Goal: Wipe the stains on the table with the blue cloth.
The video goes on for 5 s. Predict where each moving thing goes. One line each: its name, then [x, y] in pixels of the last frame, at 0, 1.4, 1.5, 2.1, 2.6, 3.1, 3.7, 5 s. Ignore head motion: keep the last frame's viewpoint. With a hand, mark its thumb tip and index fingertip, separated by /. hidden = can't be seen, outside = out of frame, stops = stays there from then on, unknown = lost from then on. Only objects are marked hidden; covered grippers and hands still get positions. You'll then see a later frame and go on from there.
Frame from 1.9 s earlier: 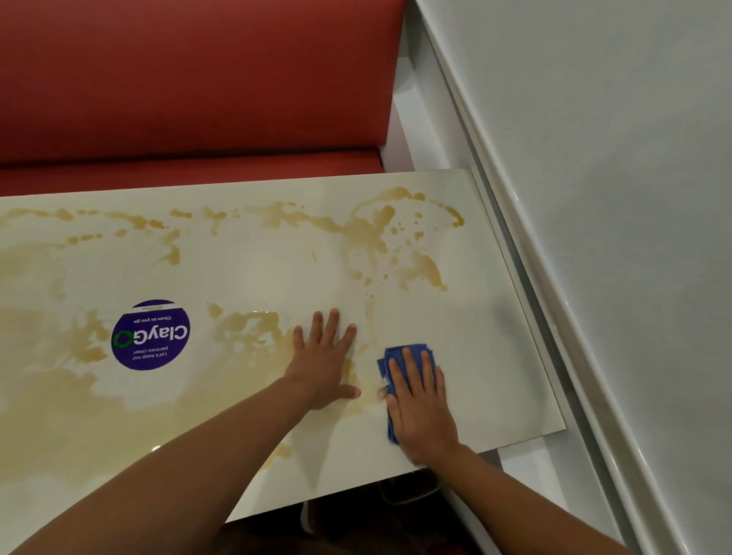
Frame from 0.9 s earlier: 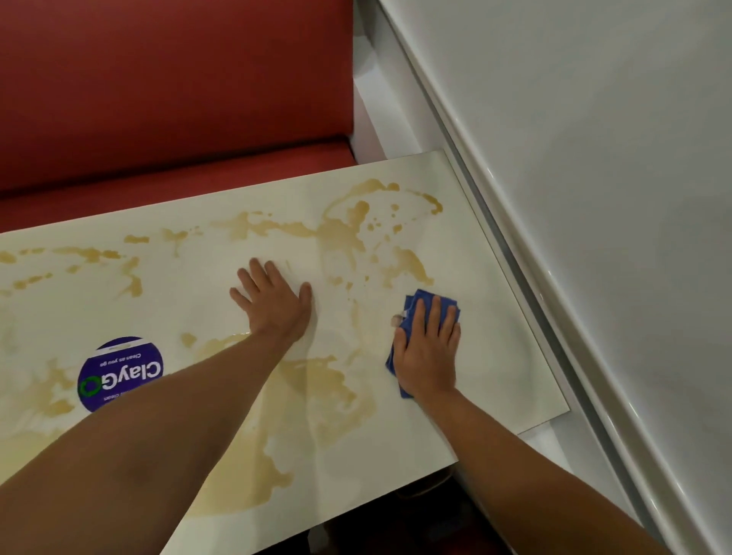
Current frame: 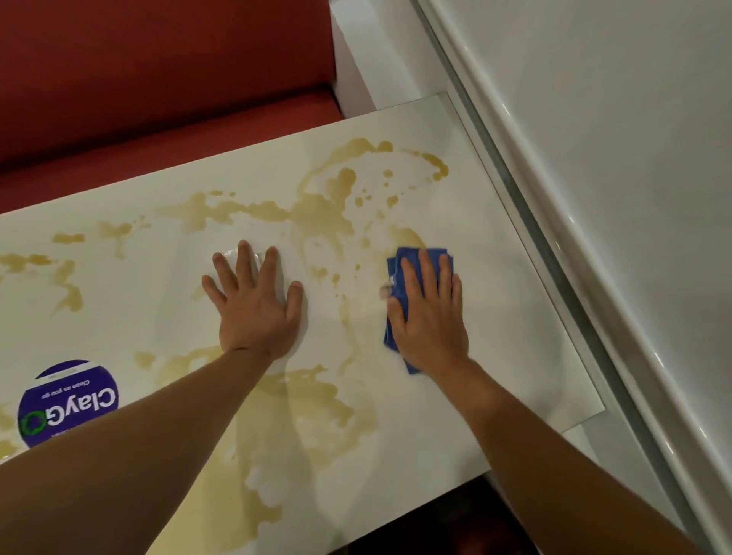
blue cloth: [419, 307] [450, 337] [454, 291] [464, 331] [420, 345] [418, 342] [411, 288] [390, 291]
right hand: [398, 300]/[412, 265] [433, 323]/[447, 290] [435, 275]/[456, 248] [447, 319]/[456, 284] [401, 341]/[408, 301] [402, 335]/[411, 297] [391, 276]/[407, 244] [373, 283]/[377, 249]

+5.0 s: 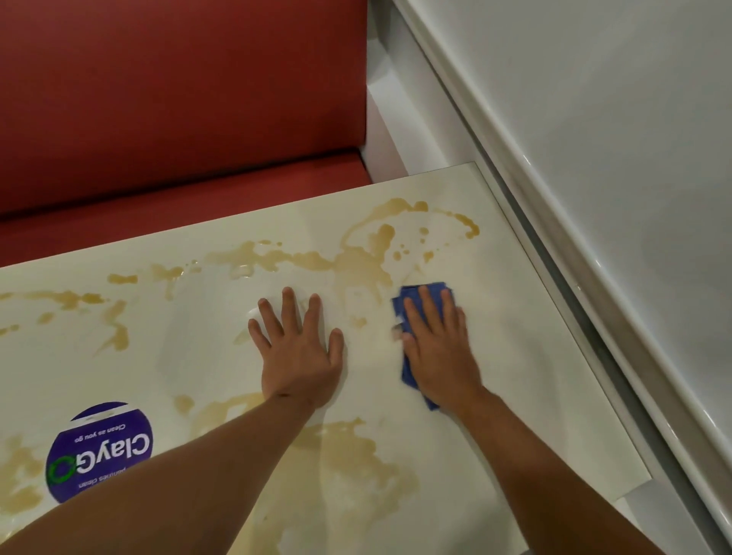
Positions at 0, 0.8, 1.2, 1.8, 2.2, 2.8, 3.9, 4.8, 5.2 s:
blue cloth: [427, 343] [389, 362] [379, 330] [427, 409] [420, 438] [429, 322] [421, 398] [417, 373] [433, 265]
left hand: [333, 329]/[309, 294] [324, 328]/[309, 293] [324, 328]/[309, 294] [325, 328]/[309, 294] [325, 330]/[309, 296] [327, 333]/[318, 298] [338, 334]/[326, 299] stops
right hand: [411, 334]/[413, 301] [375, 363]/[366, 329] [361, 327]/[357, 298] [409, 401]/[406, 363] [404, 427]/[412, 388] [415, 313]/[419, 287] [406, 391]/[412, 352] [401, 361]/[411, 328] [419, 256]/[429, 233]

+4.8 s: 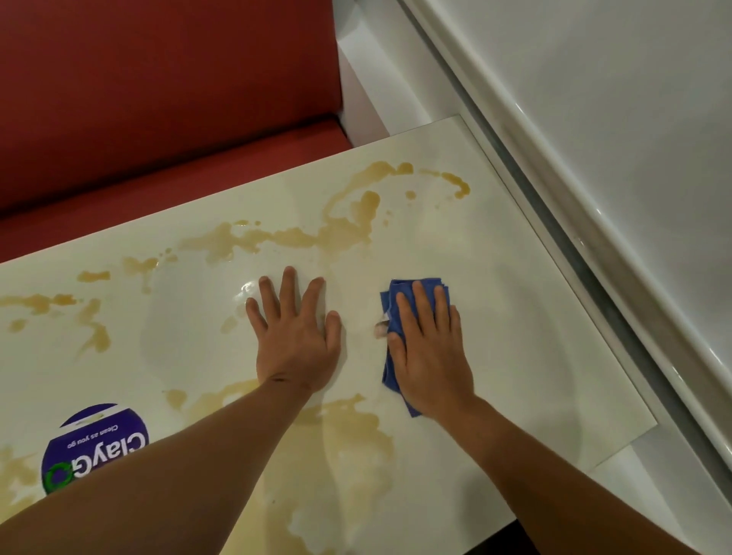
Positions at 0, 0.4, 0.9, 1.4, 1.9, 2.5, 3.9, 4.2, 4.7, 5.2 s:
blue cloth: [415, 343] [423, 230] [416, 228] [437, 276] [424, 318] [446, 278] [427, 272] [431, 254] [425, 319] [432, 195]
right hand: [398, 333]/[406, 298] [408, 222]/[417, 197] [397, 220]/[411, 193] [422, 263]/[430, 232] [405, 313]/[406, 279] [429, 267]/[440, 240] [409, 259]/[425, 230] [414, 241]/[426, 215] [404, 309]/[420, 277] [413, 186]/[427, 164]

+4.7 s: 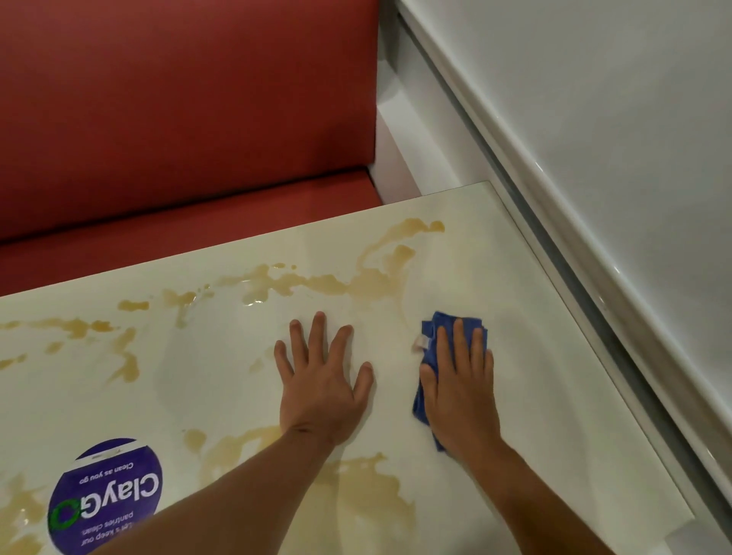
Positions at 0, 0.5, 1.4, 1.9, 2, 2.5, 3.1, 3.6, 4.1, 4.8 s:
blue cloth: [451, 378] [461, 254] [437, 258] [431, 298] [433, 274] [428, 340] [418, 327] [408, 272] [410, 313] [443, 347]
right hand: [431, 365]/[446, 333] [443, 244]/[457, 224] [418, 250]/[433, 226] [413, 290]/[421, 261] [415, 265]/[426, 241] [411, 328]/[421, 296] [402, 315]/[412, 287] [391, 263]/[402, 235] [390, 302]/[397, 272] [424, 339]/[427, 305]

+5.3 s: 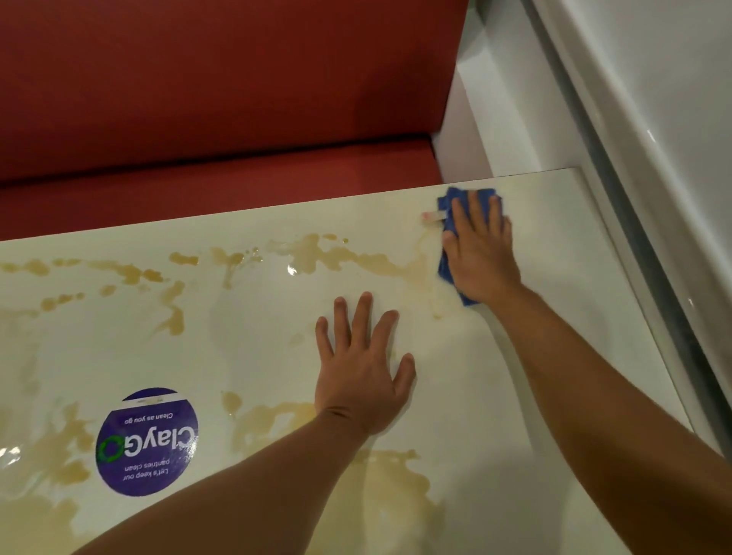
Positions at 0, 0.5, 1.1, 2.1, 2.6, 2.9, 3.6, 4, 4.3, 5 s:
blue cloth: [471, 243] [549, 282] [517, 365] [557, 299] [483, 410] [563, 464] [432, 280] [462, 439] [431, 352] [449, 419]
left hand: [405, 356]/[387, 311] [406, 355]/[388, 311] [406, 354]/[388, 309] [405, 354]/[384, 308] [406, 355]/[386, 310] [377, 362]/[353, 308] [341, 345]/[325, 303] stops
right hand: [451, 233]/[462, 203] [529, 266]/[543, 239] [498, 357]/[498, 319] [543, 281]/[553, 252] [466, 406]/[469, 361] [544, 446]/[548, 400] [411, 269]/[423, 236] [444, 437]/[441, 387] [411, 349]/[409, 310] [425, 413]/[428, 367]

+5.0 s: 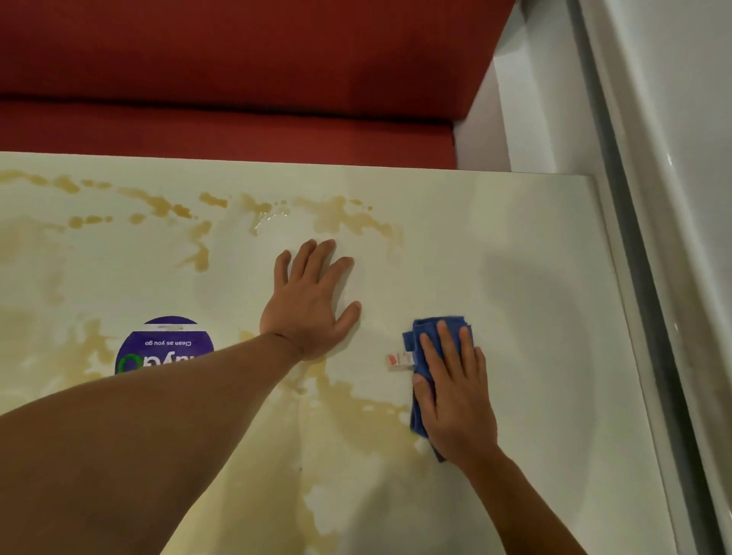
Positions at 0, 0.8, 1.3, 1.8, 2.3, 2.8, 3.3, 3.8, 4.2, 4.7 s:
blue cloth: [443, 383] [416, 290] [410, 301] [402, 257] [442, 272] [423, 304] [385, 239] [428, 235] [428, 331] [496, 340]
right hand: [422, 376]/[429, 336] [401, 283]/[408, 249] [394, 291]/[400, 260] [388, 254]/[385, 221] [425, 263]/[428, 235] [407, 304]/[399, 274] [369, 240]/[365, 209] [411, 223]/[414, 195] [416, 323]/[416, 290] [482, 328]/[492, 300]

